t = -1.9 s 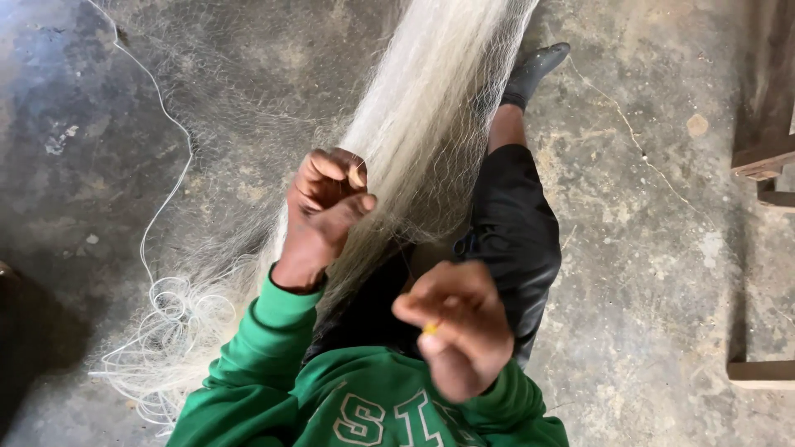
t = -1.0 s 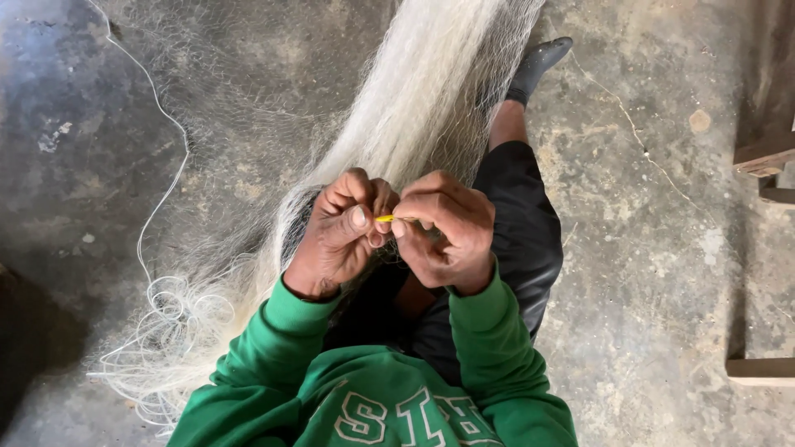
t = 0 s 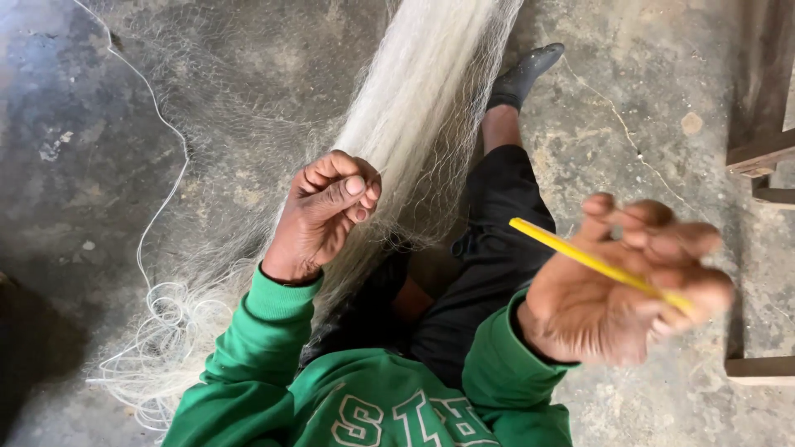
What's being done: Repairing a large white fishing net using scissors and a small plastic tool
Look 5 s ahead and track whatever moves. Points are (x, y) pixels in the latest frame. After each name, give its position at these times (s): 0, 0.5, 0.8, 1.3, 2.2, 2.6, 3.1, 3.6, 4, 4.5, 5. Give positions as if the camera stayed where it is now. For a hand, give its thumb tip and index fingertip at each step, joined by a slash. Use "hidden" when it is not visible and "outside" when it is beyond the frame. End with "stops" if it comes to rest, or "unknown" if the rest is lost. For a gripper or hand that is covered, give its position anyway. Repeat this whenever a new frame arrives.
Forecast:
white fishing net: (391, 137) (392, 149) (384, 154) (381, 151) (392, 156) (387, 151) (385, 150) (389, 149) (390, 147) (379, 149) (389, 148)
yellow plastic netting needle: (600, 264) (462, 204) (422, 199) (393, 211) (379, 218) (392, 207) (361, 204) (366, 223) (371, 215) (495, 244) (360, 327)
left hand: (365, 183)/(358, 191) (293, 158)/(280, 149) (272, 166)/(260, 150) (257, 209)/(241, 175) (276, 201)/(271, 189) (280, 231)/(286, 204) (312, 247)/(314, 213) (322, 245)/(318, 216) (328, 243)/(329, 211) (337, 233)/(319, 207) (354, 225)/(315, 197)
right hand: (656, 279)/(658, 285) (474, 205)/(469, 192) (426, 205)/(416, 196) (393, 217)/(389, 206) (360, 220)/(358, 216) (367, 227)/(369, 186) (371, 211)/(351, 171) (373, 227)/(357, 178) (369, 225)/(362, 219) (520, 267)/(519, 247) (357, 329)/(344, 322)

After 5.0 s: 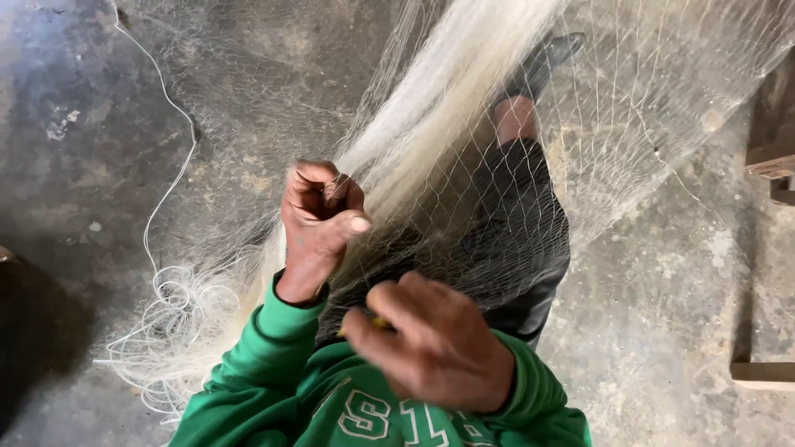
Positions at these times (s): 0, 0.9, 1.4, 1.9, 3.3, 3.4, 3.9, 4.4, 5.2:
white fishing net: (407, 139) (405, 136) (406, 128) (407, 140) (387, 143) (390, 144) (383, 146) (392, 142) (408, 152)
yellow plastic netting needle: (373, 324) (369, 198) (366, 211) (523, 128) (386, 199) (382, 198) (385, 211) (368, 228) (376, 298)
left hand: (368, 219)/(328, 188) (341, 196)/(354, 190) (378, 192)/(376, 188) (365, 198)/(349, 191) (327, 221)/(325, 191) (333, 227)/(329, 195) (322, 213)/(342, 198) (346, 177)/(369, 196) (327, 183)/(336, 192)
right hand: (370, 326)/(357, 317) (373, 197)/(374, 191) (366, 200)/(355, 195) (536, 107)/(522, 111) (392, 207)/(379, 191) (386, 200)/(378, 187) (375, 208)/(388, 210) (360, 220)/(354, 222) (362, 300)/(345, 280)

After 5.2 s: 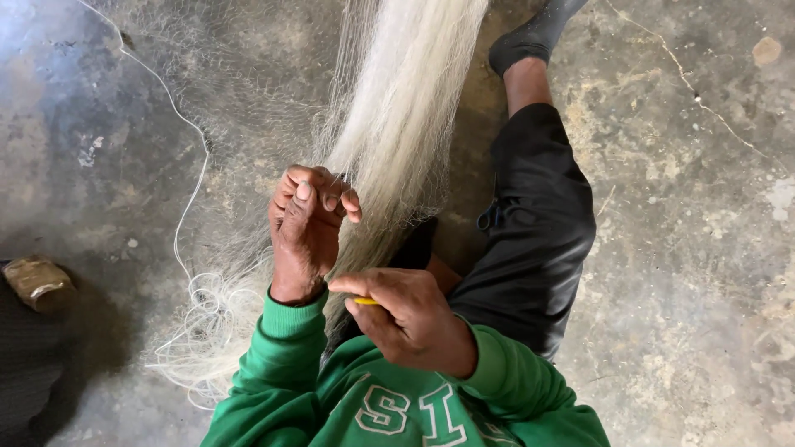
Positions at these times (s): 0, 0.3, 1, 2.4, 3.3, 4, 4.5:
white fishing net: (388, 143) (388, 145) (388, 123) (384, 135) (373, 135) (379, 140) (385, 129)
yellow plastic netting needle: (366, 300) (429, 339) (378, 177) (381, 210) (446, 368) (326, 402) (361, 187)
left hand: (306, 186)/(319, 194) (304, 196)/(312, 200) (315, 250)/(313, 196) (298, 218)/(336, 212) (295, 182)/(328, 197) (350, 196)/(326, 215) (296, 173)/(341, 210)
right hand: (352, 304)/(333, 284) (390, 334)/(363, 315) (390, 180)/(392, 126) (372, 204)/(372, 194) (437, 363)/(442, 361) (339, 400)/(324, 397) (387, 199)/(361, 183)

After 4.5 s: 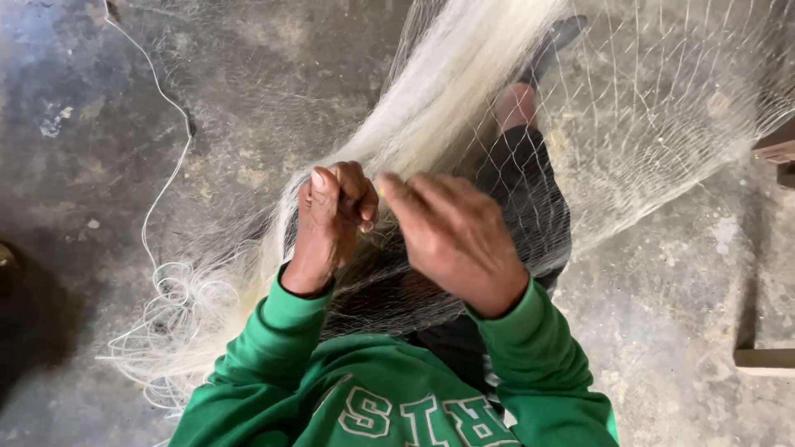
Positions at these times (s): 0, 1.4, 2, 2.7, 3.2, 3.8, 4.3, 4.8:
white fishing net: (407, 134) (405, 138) (379, 132) (409, 140) (409, 138) (417, 136) (428, 121) (420, 127)
yellow plastic netting needle: (379, 187) (604, 327) (392, 337) (387, 215) (389, 212) (381, 199) (473, 294) (422, 225)
left hand: (317, 167)/(353, 209) (342, 163)/(351, 185) (248, 196)/(282, 209) (261, 267)/(313, 246) (286, 269)/(330, 242) (324, 271)/(340, 235) (330, 256)/(339, 224) (382, 212)/(352, 204)
right hand: (403, 202)/(380, 183) (719, 360)/(672, 367) (390, 337)/(379, 339) (396, 214)/(392, 215) (401, 211)/(397, 215) (384, 208)/(384, 191) (468, 309)/(476, 310) (353, 406)/(350, 415)

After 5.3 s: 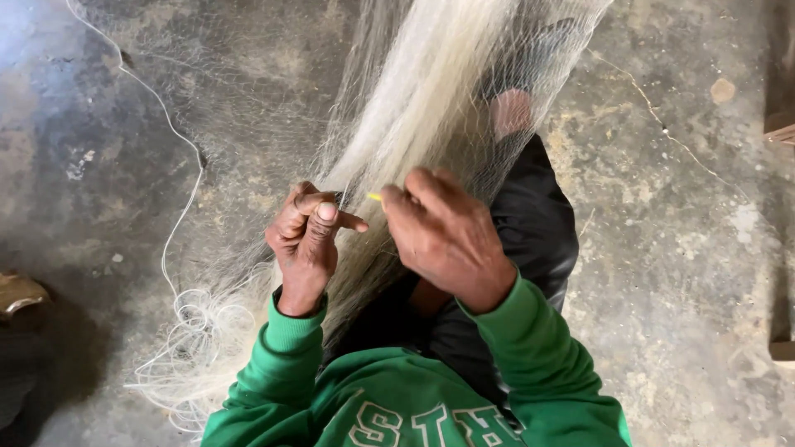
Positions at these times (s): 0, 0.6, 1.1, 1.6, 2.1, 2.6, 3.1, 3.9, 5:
white fishing net: (400, 147) (396, 138) (392, 136) (378, 145) (373, 150) (369, 148) (373, 146) (377, 146) (354, 157)
yellow plastic netting needle: (376, 196) (374, 183) (342, 218) (468, 364) (370, 268) (367, 217) (390, 213) (368, 208) (362, 183)
left hand: (325, 206)/(336, 217) (329, 208)/(340, 216) (343, 197)/(352, 206) (344, 208)/(338, 213) (325, 220)/(325, 224) (332, 222)/(329, 226) (356, 211)/(348, 217) (318, 179)/(335, 201) (310, 198)/(320, 216)
right hand: (393, 200)/(381, 199) (384, 183)/(388, 191) (346, 219)/(336, 206) (483, 380)/(445, 352) (374, 273)/(373, 271) (360, 213)/(361, 217) (388, 221)/(382, 210) (372, 211)/(380, 215) (366, 182)/(377, 190)

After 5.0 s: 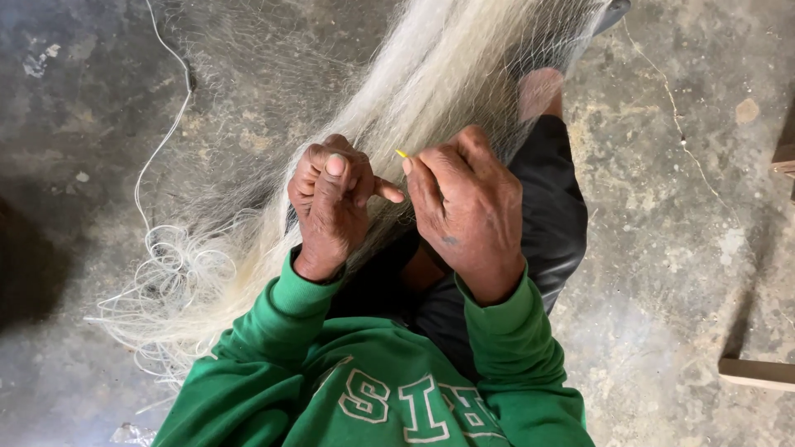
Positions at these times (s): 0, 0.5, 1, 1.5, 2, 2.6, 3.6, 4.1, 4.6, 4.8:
white fishing net: (397, 122) (411, 121) (412, 122) (409, 122) (406, 121) (403, 119) (409, 119) (405, 114) (407, 121) (415, 127)
yellow plastic netting needle: (404, 155) (404, 155) (411, 161) (438, 333) (408, 165) (403, 227) (400, 172) (393, 180) (333, 413) (340, 363)
left hand: (339, 161)/(345, 183) (336, 165)/(343, 187) (344, 161)/(350, 183) (341, 149)/(344, 173) (346, 160)/(353, 181) (345, 157)/(347, 184) (351, 167)/(360, 187) (370, 156)/(366, 182) (322, 135)/(353, 151) (305, 155)/(341, 158)
right hand: (410, 155)/(419, 166) (411, 156)/(419, 168) (419, 159)/(430, 173) (454, 333)/(428, 327) (415, 166)/(435, 193) (407, 225)/(449, 239) (409, 169)/(438, 187) (399, 179)/(403, 168) (341, 396)/(329, 390) (349, 356)/(334, 357)

